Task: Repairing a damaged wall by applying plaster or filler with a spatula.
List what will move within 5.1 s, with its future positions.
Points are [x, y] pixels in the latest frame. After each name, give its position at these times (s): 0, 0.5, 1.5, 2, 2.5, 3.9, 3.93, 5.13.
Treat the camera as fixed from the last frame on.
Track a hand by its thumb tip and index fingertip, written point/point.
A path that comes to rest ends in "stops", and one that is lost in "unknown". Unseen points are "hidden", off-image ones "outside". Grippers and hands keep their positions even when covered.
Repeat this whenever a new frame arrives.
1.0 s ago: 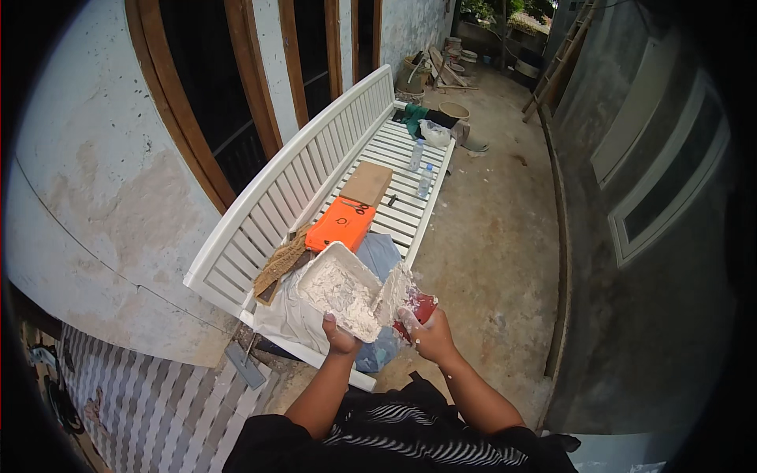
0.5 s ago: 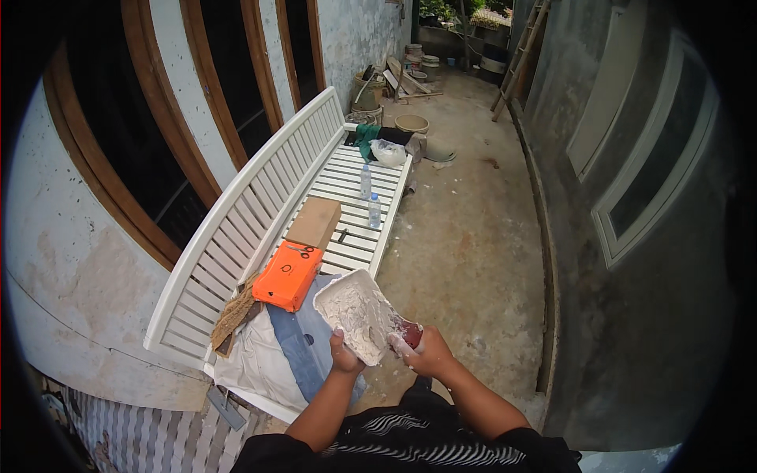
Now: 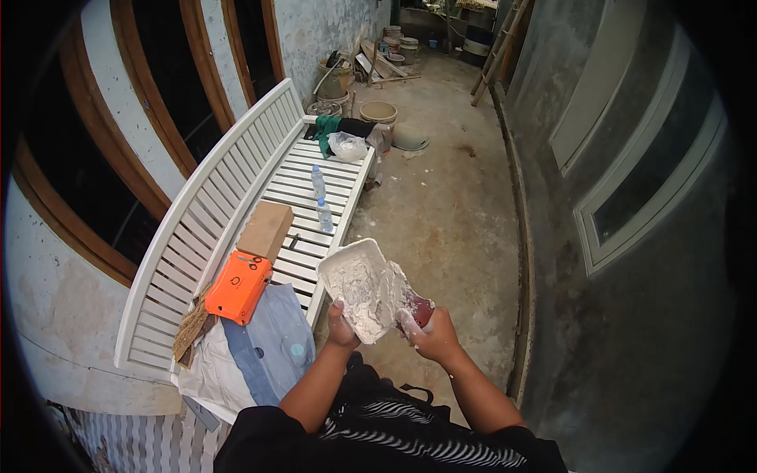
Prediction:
white plastic tub of plaster: [360, 289] [381, 196] [361, 117] [368, 105] [337, 100] [349, 185] [348, 185] [332, 176]
red plaster scraper: [408, 303] [415, 186] [392, 96] [386, 95] [364, 93] [358, 164] [357, 164] [335, 168]
blue bottle cap: [316, 168] [316, 168] [316, 168] [316, 168] [316, 168] [316, 168] [316, 168] [332, 165]
left hand: [337, 302]/[359, 277] [359, 197]/[378, 184] [347, 110]/[354, 107] [354, 97]/[364, 92] [329, 94]/[334, 92] [347, 182]/[345, 187] [345, 183]/[345, 188] [335, 185]/[324, 183]
right hand: [403, 316]/[404, 319] [415, 196]/[419, 202] [395, 99]/[395, 101] [392, 98]/[387, 96] [364, 95]/[362, 97] [359, 166]/[358, 168] [357, 167]/[356, 169] [339, 166]/[344, 167]

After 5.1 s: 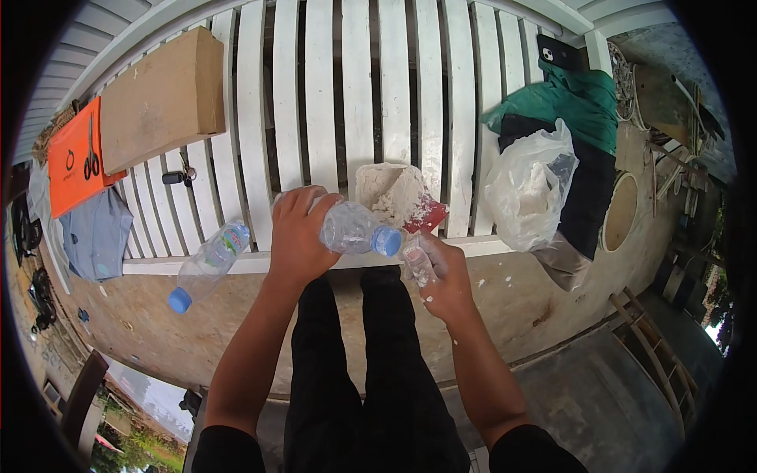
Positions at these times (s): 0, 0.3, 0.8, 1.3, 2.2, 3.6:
clear plastic water bottle: [336, 223] [333, 245] [326, 252] [331, 250] [334, 243] [294, 217]
blue bottle cap: [387, 241] [390, 240] [416, 227] [417, 234] [382, 258] [275, 250]
left hand: [343, 235]/[336, 197] [337, 264]/[331, 226] [333, 272]/[323, 236] [336, 270]/[326, 235] [344, 254]/[336, 219] [361, 235]/[354, 221]
right hand: [408, 245]/[415, 251] [385, 243]/[401, 249] [414, 244]/[423, 227] [413, 249]/[420, 232] [385, 258]/[414, 268] [439, 219]/[451, 213]

